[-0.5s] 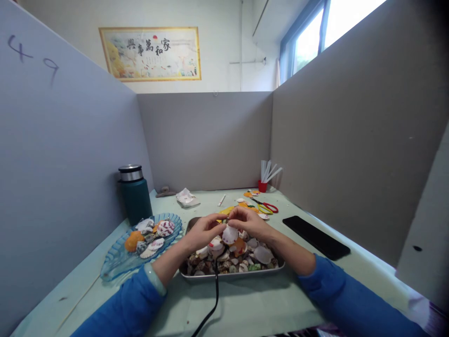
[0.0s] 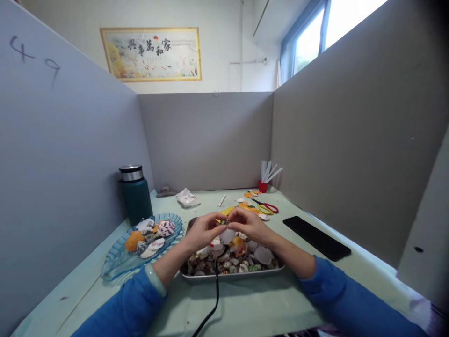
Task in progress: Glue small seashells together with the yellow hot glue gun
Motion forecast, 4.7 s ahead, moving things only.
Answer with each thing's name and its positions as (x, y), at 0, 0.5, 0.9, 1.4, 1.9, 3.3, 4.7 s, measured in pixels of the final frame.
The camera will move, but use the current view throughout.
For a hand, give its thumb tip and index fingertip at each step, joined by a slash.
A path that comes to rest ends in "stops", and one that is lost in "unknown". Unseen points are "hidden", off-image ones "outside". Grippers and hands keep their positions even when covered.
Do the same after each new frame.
white and green seashell cluster: (227, 232) (227, 232) (226, 231) (225, 232) (226, 224) stops
left hand: (227, 227)/(229, 220) (228, 230)/(228, 221) (226, 226)/(228, 220) (227, 225)/(228, 220) (222, 216)/(225, 213) (224, 219)/(224, 217) (226, 225)/(229, 221)

